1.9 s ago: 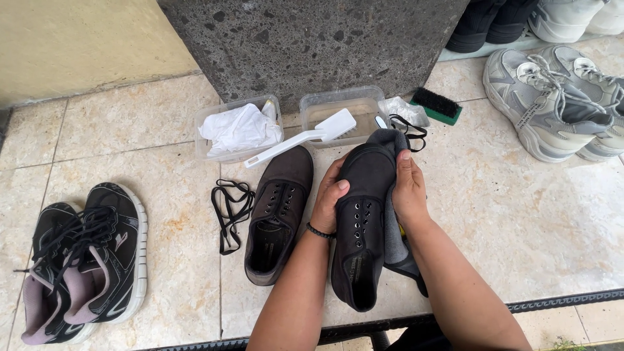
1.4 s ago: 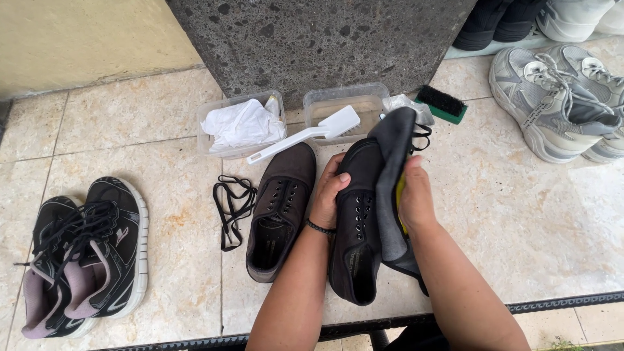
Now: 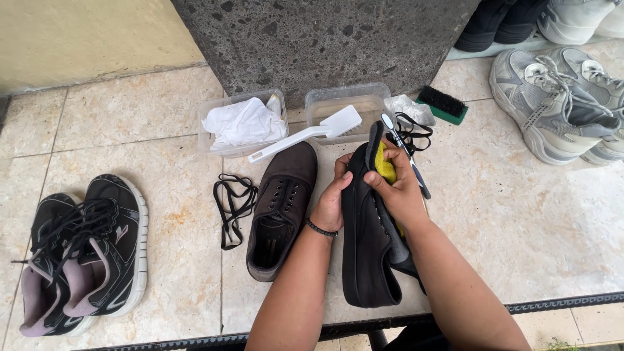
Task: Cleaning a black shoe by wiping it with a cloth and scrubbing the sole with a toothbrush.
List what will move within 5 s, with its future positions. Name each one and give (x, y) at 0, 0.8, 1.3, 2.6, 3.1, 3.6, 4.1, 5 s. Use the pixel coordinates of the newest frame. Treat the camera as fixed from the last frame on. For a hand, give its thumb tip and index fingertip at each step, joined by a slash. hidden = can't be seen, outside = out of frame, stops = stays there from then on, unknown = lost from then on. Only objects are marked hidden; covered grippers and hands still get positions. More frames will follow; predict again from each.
black canvas shoe: (365, 226) (374, 233) stops
gray and yellow cloth: (382, 168) (357, 177) (372, 170) (371, 169) (373, 162) (373, 159) (371, 169) (368, 167)
left hand: (349, 171)/(355, 158) (348, 176)/(348, 142) (353, 170)/(350, 146) (360, 171)/(356, 149) (364, 174)/(358, 151) (367, 176)/(361, 150) (362, 177)/(354, 146) (364, 180)/(355, 144)
right hand: (368, 173)/(382, 165) (362, 185)/(372, 173) (381, 164)/(380, 171) (374, 170)/(379, 164) (378, 167)/(383, 163) (376, 163)/(382, 159) (372, 179)/(378, 169) (373, 176)/(381, 170)

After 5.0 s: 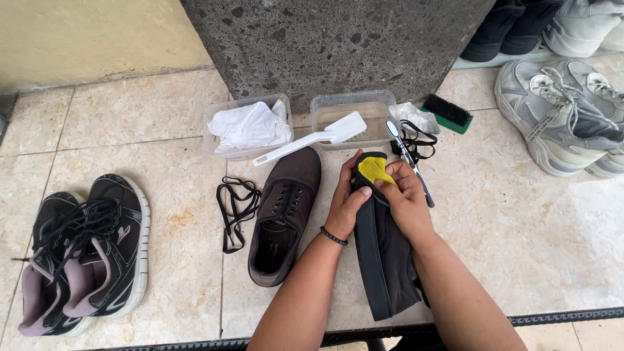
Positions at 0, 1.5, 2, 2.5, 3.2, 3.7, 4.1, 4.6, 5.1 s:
black canvas shoe: (381, 240) (372, 230) (371, 228) (370, 228) (372, 213) (373, 211) (373, 216) stops
gray and yellow cloth: (373, 173) (388, 191) (365, 190) (367, 196) (376, 184) (388, 182) (378, 187) (385, 188) (387, 187)
left hand: (369, 185)/(360, 149) (348, 174)/(336, 143) (344, 173)/(330, 141) (343, 174)/(330, 142) (356, 173)/(343, 144) (359, 175)/(344, 146) (361, 179)/(348, 147) (367, 182)/(356, 151) (369, 182)/(358, 152)
right hand: (378, 181)/(386, 176) (382, 182)/(385, 180) (361, 198)/(369, 190) (361, 208)/(369, 195) (375, 183)/(382, 180) (389, 177)/(392, 179) (373, 185)/(379, 181) (372, 193)/(386, 176) (373, 190)/(388, 178)

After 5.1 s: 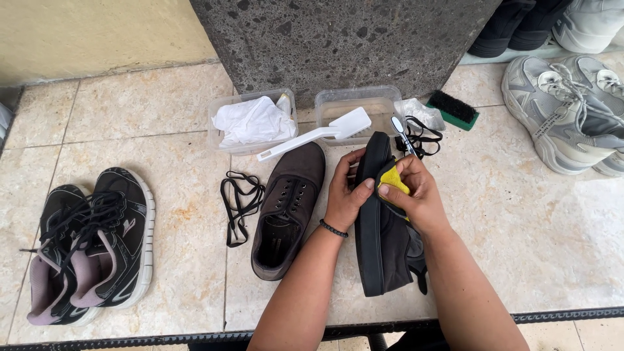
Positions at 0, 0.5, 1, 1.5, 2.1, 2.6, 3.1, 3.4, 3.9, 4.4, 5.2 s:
black canvas shoe: (378, 216) (382, 215) (381, 216) (384, 218) (386, 221) (389, 226) (382, 218) (382, 218) (377, 208) (378, 177) (370, 172)
gray and yellow cloth: (392, 184) (405, 190) (402, 185) (403, 188) (404, 188) (412, 191) (397, 184) (399, 186) (395, 193) (413, 200) (397, 185)
left hand: (374, 180)/(363, 149) (378, 180)/(365, 150) (381, 180)/(367, 150) (386, 185)/(371, 152) (388, 187)/(375, 154) (396, 196)/(383, 160) (380, 180)/(362, 152) (379, 181)/(360, 152) (372, 183)/(356, 145) (380, 190)/(353, 146) (375, 186)/(341, 142)
right hand: (377, 187)/(393, 175) (405, 162)/(406, 168) (406, 159)/(403, 170) (405, 161)/(402, 175) (406, 158)/(401, 171) (418, 156)/(409, 167) (394, 172)/(393, 173) (394, 171)/(395, 175) (384, 185)/(389, 183) (421, 161)/(415, 166) (384, 176)/(396, 167)

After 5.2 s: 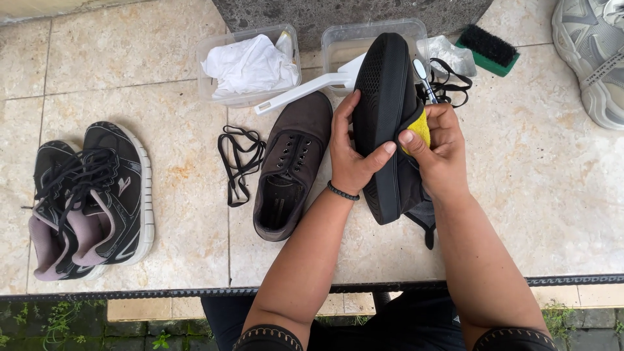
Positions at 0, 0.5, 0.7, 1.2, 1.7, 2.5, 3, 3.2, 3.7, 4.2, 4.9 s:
black canvas shoe: (387, 127) (379, 121) (377, 122) (364, 115) (350, 117) (342, 104) (354, 102) (345, 97) (324, 112) (308, 119) (314, 119)
gray and yellow cloth: (416, 141) (422, 146) (410, 137) (407, 142) (420, 145) (420, 141) (427, 133) (413, 135) (421, 135) (425, 140) (418, 133)
left hand: (392, 143)/(354, 91) (382, 136)/(339, 89) (384, 137)/(339, 91) (375, 134)/(321, 94) (348, 134)/(295, 102) (345, 125)/(298, 99) (362, 127)/(306, 96) (369, 135)/(299, 99) (362, 136)/(284, 115) (349, 134)/(268, 133) (356, 139)/(288, 122)
right hand: (402, 131)/(417, 120) (413, 138)/(429, 113) (398, 138)/(411, 123) (387, 156)/(401, 119) (412, 159)/(417, 127) (417, 152)/(423, 129) (438, 122)/(429, 125) (398, 144)/(401, 137) (426, 127)/(423, 104) (456, 115)/(451, 95) (406, 134)/(403, 117)

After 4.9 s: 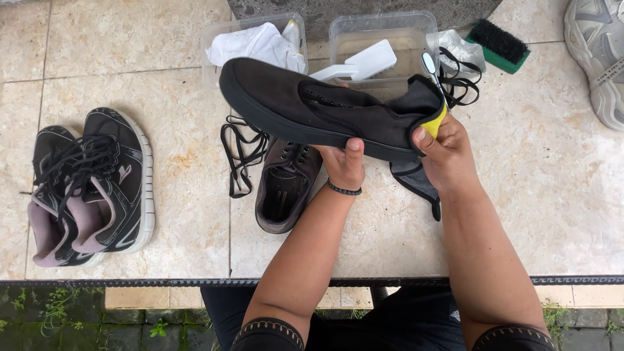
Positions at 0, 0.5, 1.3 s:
gray and yellow cloth: (427, 127) (424, 129) (413, 122)
left hand: (365, 131)/(296, 112) (354, 133)/(306, 112) (345, 140)/(350, 106)
right hand: (415, 128)/(413, 110) (421, 125)/(411, 103) (403, 130)/(408, 133)

